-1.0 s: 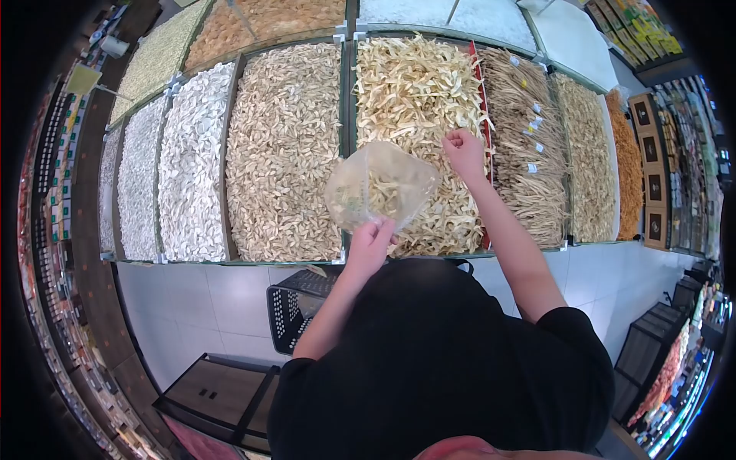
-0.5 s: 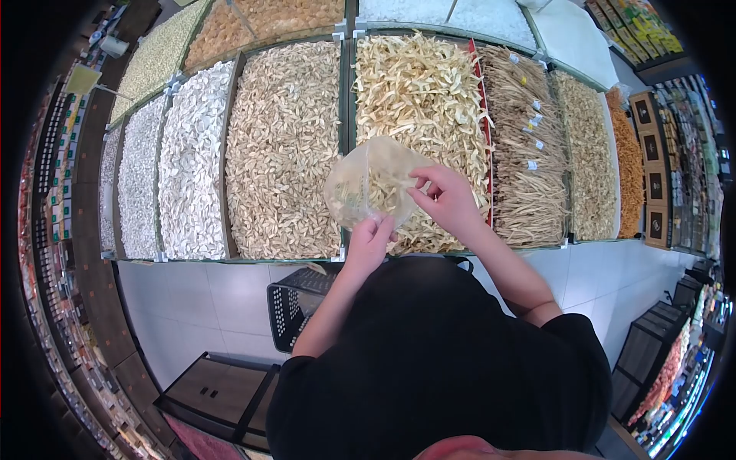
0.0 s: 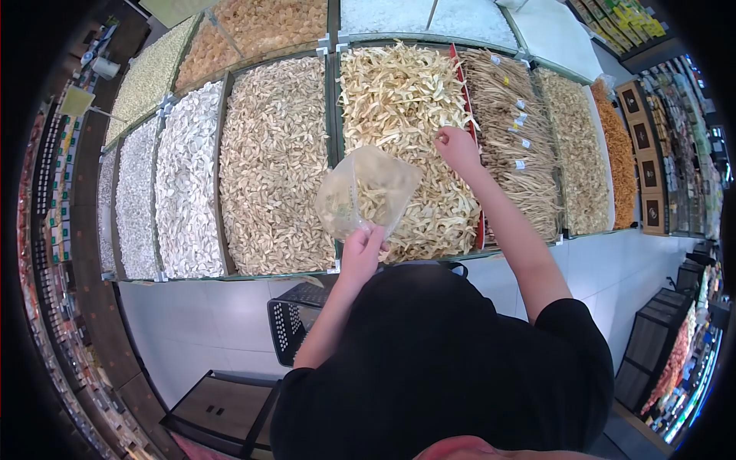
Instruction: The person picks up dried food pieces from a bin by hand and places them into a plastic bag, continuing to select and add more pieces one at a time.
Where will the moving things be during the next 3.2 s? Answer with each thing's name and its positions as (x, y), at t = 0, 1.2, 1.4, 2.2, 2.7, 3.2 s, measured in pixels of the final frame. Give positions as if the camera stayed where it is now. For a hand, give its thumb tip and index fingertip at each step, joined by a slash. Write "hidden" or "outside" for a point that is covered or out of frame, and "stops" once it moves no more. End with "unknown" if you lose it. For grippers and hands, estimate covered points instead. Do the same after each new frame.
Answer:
clear plastic bag: (366, 192) (366, 197) (364, 197) (353, 211) stops
left hand: (380, 229)/(384, 236) (376, 228)/(381, 243) (374, 230)/(380, 243) (352, 282)/(346, 286) (357, 308)/(361, 313) (371, 284)/(369, 274)
right hand: (436, 143)/(440, 136) (437, 167)/(442, 162) (419, 211)/(415, 193) (472, 287)/(474, 279) (472, 292)/(470, 299) (472, 294)/(472, 299)

